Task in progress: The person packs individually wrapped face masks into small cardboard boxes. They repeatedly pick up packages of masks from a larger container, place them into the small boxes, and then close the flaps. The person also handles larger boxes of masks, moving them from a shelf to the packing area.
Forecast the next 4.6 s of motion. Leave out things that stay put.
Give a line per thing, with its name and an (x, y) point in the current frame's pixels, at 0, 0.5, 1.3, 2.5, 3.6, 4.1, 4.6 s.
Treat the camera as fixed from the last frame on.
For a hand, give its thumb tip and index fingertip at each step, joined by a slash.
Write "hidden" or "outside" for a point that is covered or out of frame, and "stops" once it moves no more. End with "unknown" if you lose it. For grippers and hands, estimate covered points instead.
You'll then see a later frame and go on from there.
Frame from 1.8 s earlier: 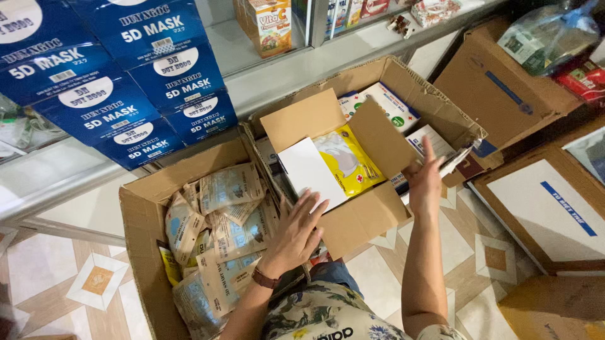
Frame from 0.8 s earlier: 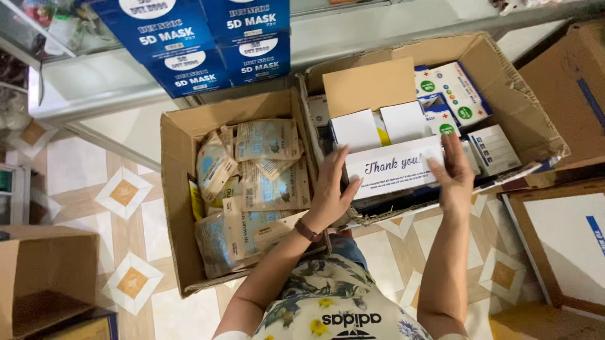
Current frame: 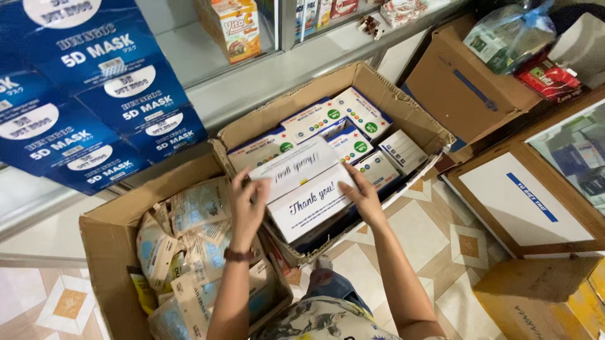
blue mask box with white Thank you flaps: (302, 191) (312, 187) (364, 95) (361, 103) stops
blue mask box with white Thank you flaps: (90, 42) (90, 42) (90, 42) (90, 42) (92, 41) (227, 110) (299, 180)
left hand: (267, 188)/(264, 183) (283, 190)/(278, 176) (338, 99)/(338, 88) (215, 142)/(211, 132) (72, 128)/(101, 123) (152, 144)/(168, 127) (241, 157)/(248, 158)
right hand: (341, 185)/(344, 166) (346, 181)/(346, 165) (394, 86)/(389, 85) (281, 95)/(270, 80) (146, 76)/(137, 38) (274, 182)/(266, 146) (310, 245)/(314, 200)

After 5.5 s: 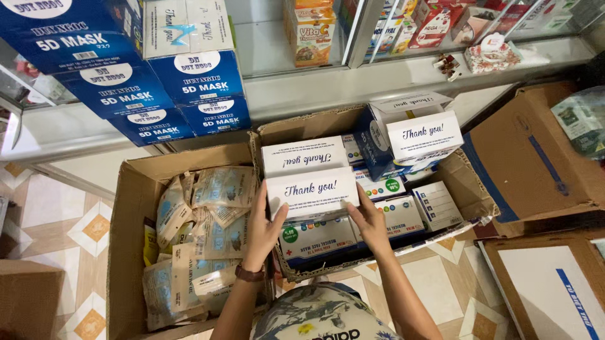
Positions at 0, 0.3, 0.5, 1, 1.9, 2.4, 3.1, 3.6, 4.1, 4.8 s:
beige mask packet with blue heart: (219, 283) (219, 283) (219, 283) (219, 283) (219, 283) (219, 283) (219, 283) (227, 288) (202, 264) (190, 254)
left hand: (286, 205)/(266, 180) (257, 221)/(279, 228) (295, 233)/(291, 229) (296, 164)/(284, 139) (268, 170)/(266, 166) (258, 211)/(244, 190) (291, 240)/(265, 201) (247, 276)/(242, 257) (215, 251)/(213, 247) (221, 304)/(232, 288)
right hand: (348, 206)/(357, 185) (386, 194)/(354, 193) (357, 208)/(351, 200) (355, 213)/(356, 187) (331, 221)/(334, 196) (367, 203)/(369, 192) (319, 223)/(327, 188) (307, 221)/(314, 204) (306, 222)/(314, 205) (240, 322)/(238, 261)

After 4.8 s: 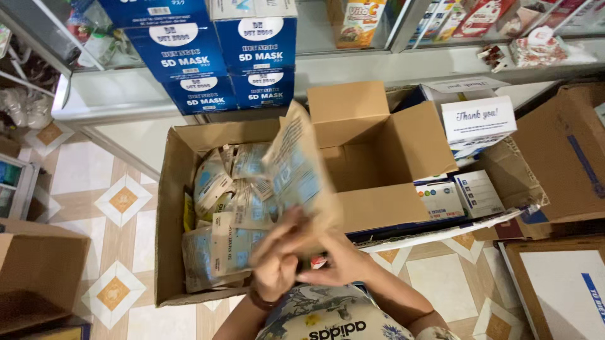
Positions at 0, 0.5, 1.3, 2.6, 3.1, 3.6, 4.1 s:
beige mask packet with blue heart: (302, 179) (359, 162) (368, 156) (345, 164) (347, 176) stops
beige mask packet with blue heart: (250, 161) (250, 161) (250, 161) (250, 161) (250, 161) (264, 163) (228, 146)
left hand: (289, 250)/(300, 238) (342, 209)/(341, 186) (329, 187)/(323, 159) (346, 221)/(341, 193) (255, 178)/(258, 173) (263, 189)/(266, 180) (214, 163)/(209, 152)
right hand: (303, 271)/(307, 212) (386, 192)/(371, 189) (404, 154)/(384, 143) (360, 171)/(356, 159) (340, 197)/(351, 197) (339, 196)/(348, 193) (344, 200)/(351, 193)

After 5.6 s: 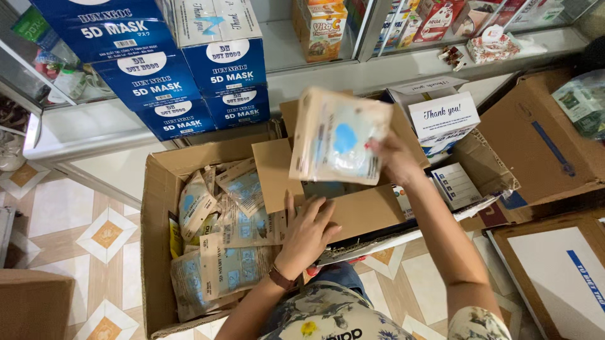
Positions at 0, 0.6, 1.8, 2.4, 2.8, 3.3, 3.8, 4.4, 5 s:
blue mask box with white Thank you flaps: (336, 179) (332, 168) (337, 165) (336, 166) (336, 166) (335, 169) (333, 175) (333, 175) (334, 168)
beige mask packet with blue heart: (340, 138) (328, 168) (318, 181) (318, 181) (318, 181) (318, 181) (318, 181) (318, 181) hidden
beige mask packet with blue heart: (242, 185) (242, 185) (242, 185) (245, 183) (242, 178) (187, 173) (286, 172) (338, 155) (325, 173)
left hand: (339, 228)/(330, 204) (333, 227)/(329, 204) (237, 199)/(239, 193) (258, 205)/(255, 187) (243, 195)/(244, 184) (190, 206)/(186, 195) (258, 200)/(259, 182) (299, 207)/(287, 185) (305, 215)/(303, 199)
right hand: (370, 142)/(367, 131) (348, 162)/(356, 134) (321, 193)/(319, 185) (320, 192)/(319, 186) (320, 192)/(319, 185) (317, 195)/(315, 183) (337, 176)/(347, 136) (348, 133)/(350, 123) (319, 155)/(319, 152)

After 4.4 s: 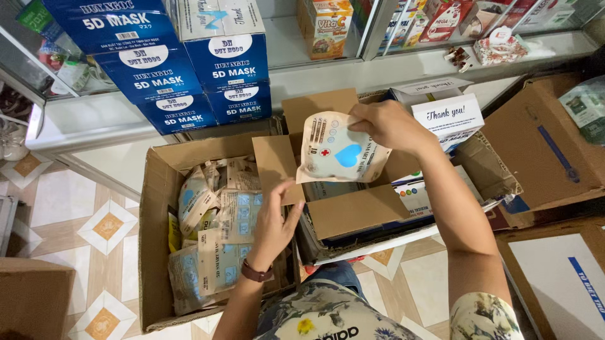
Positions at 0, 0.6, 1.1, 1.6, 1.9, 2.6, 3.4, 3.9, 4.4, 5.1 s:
blue mask box with white Thank you flaps: (338, 172) (338, 164) (335, 162) (333, 159) (326, 160) (327, 161) (331, 167) stops
beige mask packet with blue heart: (342, 151) (329, 170) (327, 167) (319, 172) stops
beige mask packet with blue heart: (195, 199) (195, 199) (195, 199) (195, 199) (195, 199) (191, 199) (172, 207) (257, 174) (324, 193) (320, 166)
left hand: (302, 203)/(290, 181) (308, 211)/(306, 195) (310, 210)/(309, 198) (289, 200)/(291, 194) (231, 187)/(223, 178) (220, 202)/(202, 197) (158, 206)/(131, 201) (232, 199)/(218, 188) (298, 205)/(300, 203) (286, 209)/(283, 190)
right hand: (352, 130)/(355, 119) (322, 151)/(323, 148) (341, 184)/(326, 181) (324, 189)/(322, 175) (317, 187)/(317, 181) (317, 187)/(317, 181) (318, 191)/(317, 183) (316, 212)/(310, 198) (361, 197)/(354, 183) (351, 167)/(341, 154)

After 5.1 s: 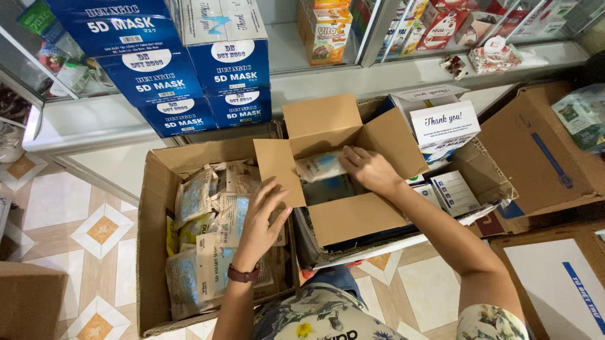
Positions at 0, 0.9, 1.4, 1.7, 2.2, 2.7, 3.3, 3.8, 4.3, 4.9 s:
beige mask packet with blue heart: (233, 217) (233, 217) (253, 215) (252, 215) (223, 192) (222, 182) (307, 196) (328, 161) (325, 167) (331, 173)
left hand: (290, 209)/(287, 191) (276, 200)/(277, 190) (240, 207)/(214, 199) (244, 215)/(212, 202) (210, 204)/(206, 199) (219, 223)/(210, 217) (285, 220)/(289, 221) (287, 209)/(283, 195) stops
right hand: (354, 168)/(344, 156) (328, 204)/(325, 187) (312, 207)/(318, 193) (311, 204)/(318, 191) (312, 205)/(321, 192) (323, 204)/(324, 189) (329, 216)/(320, 205) (359, 174)/(349, 157) (342, 177)/(335, 163) (335, 190)/(339, 184)

